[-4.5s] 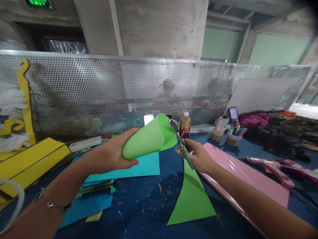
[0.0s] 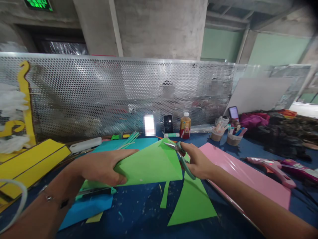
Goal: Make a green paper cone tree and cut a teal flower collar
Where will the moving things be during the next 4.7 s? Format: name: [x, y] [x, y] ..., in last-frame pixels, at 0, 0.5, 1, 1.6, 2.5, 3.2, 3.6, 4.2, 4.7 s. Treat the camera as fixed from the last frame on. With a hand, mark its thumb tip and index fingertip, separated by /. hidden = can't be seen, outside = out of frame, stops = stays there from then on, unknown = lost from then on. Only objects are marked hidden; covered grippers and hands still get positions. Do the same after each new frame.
green paper cone: [148, 165] [151, 173] [150, 172] [150, 172] [150, 140] [153, 145] [155, 149] [151, 151] [151, 153]
green-handled scissors: [181, 154] [182, 157] [184, 154] [180, 156] [183, 149] [183, 146] [181, 148] [183, 145] [181, 151]
left hand: [122, 180]/[140, 153] [120, 193]/[146, 175] [121, 191]/[143, 170] [123, 187]/[142, 169] [147, 157]/[143, 141] [148, 167]/[149, 140] [149, 172]/[150, 143] [142, 176]/[150, 144] [142, 177]/[149, 144]
right hand: [177, 161]/[181, 158] [177, 161]/[188, 162] [178, 163]/[176, 153] [178, 164]/[180, 160] [176, 155]/[176, 147] [176, 152]/[178, 147] [176, 155]/[179, 153] [177, 153]/[179, 151] [178, 156]/[183, 159]

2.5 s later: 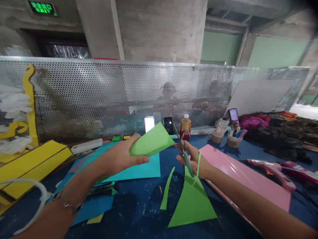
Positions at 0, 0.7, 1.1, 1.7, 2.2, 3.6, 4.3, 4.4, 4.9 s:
green paper cone: [151, 141] [154, 146] [155, 151] [152, 152] [152, 155] [146, 152] [152, 176] [152, 176] [164, 152]
left hand: [148, 158]/[144, 142] [149, 169]/[149, 142] [149, 173]/[151, 145] [142, 177]/[150, 146] [143, 178]/[150, 146] [149, 169]/[142, 149] [144, 187]/[157, 161] [145, 185]/[157, 160] unknown
right hand: [176, 156]/[177, 149] [176, 153]/[178, 148] [176, 156]/[179, 155] [177, 154]/[179, 152] [178, 158]/[183, 161] [176, 152]/[175, 151] [173, 162]/[172, 157] [172, 162]/[172, 157] [177, 150]/[178, 151]

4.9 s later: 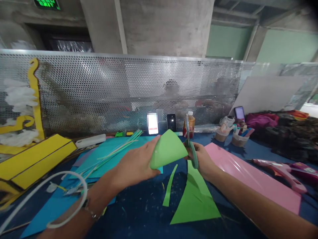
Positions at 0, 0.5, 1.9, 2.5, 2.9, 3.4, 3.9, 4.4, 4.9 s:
green paper cone: [167, 149] [163, 146] [156, 143] [156, 153] [153, 156] [154, 165] [151, 166] [153, 175] [155, 179]
green-handled scissors: [190, 143] [190, 145] [185, 146] [184, 148] [185, 151] [183, 152] [184, 155] [183, 156] [185, 161]
right hand: [180, 147]/[181, 149] [181, 154]/[186, 145] [178, 152]/[187, 151] [181, 155]/[189, 155] [179, 154]/[192, 159] [179, 162]/[185, 158] [178, 160]/[190, 163] [178, 166]/[183, 161] [177, 167]/[191, 167]

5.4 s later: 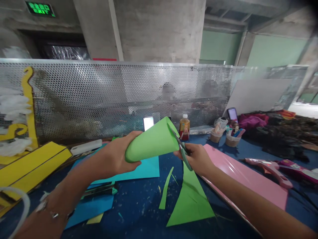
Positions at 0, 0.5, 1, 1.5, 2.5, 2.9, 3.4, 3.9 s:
green paper cone: [153, 141] [149, 143] [151, 157] [147, 159] [150, 150] [152, 148] [146, 149] [148, 163]
green-handled scissors: [182, 149] [180, 152] [182, 153] [180, 152] [183, 150] [182, 149] [182, 149] [180, 155]
left hand: [140, 162]/[144, 136] [134, 163]/[141, 138] [130, 181]/[144, 147] [126, 183]/[142, 147] [132, 182]/[144, 139] [137, 171]/[147, 141] [127, 178]/[140, 149] [123, 200]/[138, 188]
right hand: [174, 152]/[184, 157] [173, 156]/[178, 155] [174, 159]/[177, 158] [174, 157]/[183, 160] [177, 154]/[185, 157] [175, 154]/[182, 153] [175, 154]/[184, 157] [175, 161]/[179, 161]

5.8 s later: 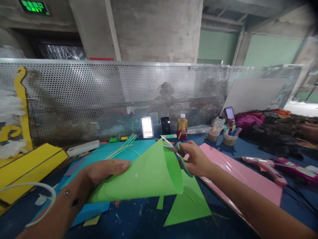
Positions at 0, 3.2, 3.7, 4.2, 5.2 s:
green paper cone: [145, 175] [153, 199] [163, 169] [158, 160] [104, 139]
green-handled scissors: [179, 153] [179, 149] [179, 147] [187, 144] [171, 168]
left hand: [129, 166]/[143, 181] [147, 218]/[160, 178] [157, 181]/[167, 155] [168, 176]/[163, 162] [122, 145]/[113, 141]
right hand: [174, 160]/[180, 158] [172, 155]/[174, 151] [173, 163]/[171, 152] [171, 152]/[165, 149] unknown

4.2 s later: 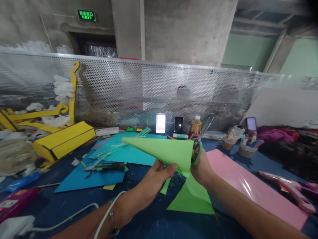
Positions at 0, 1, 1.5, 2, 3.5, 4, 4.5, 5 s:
green paper cone: [169, 151] [129, 123] [139, 124] [137, 124] [136, 121] [135, 120] [137, 127] [135, 126]
green-handled scissors: [199, 142] [181, 160] [170, 171] [169, 170] hidden [172, 168] [170, 169] [172, 171]
left hand: [177, 166]/[173, 154] [142, 130]/[134, 127] [151, 138]/[143, 131] [145, 134]/[142, 128] stops

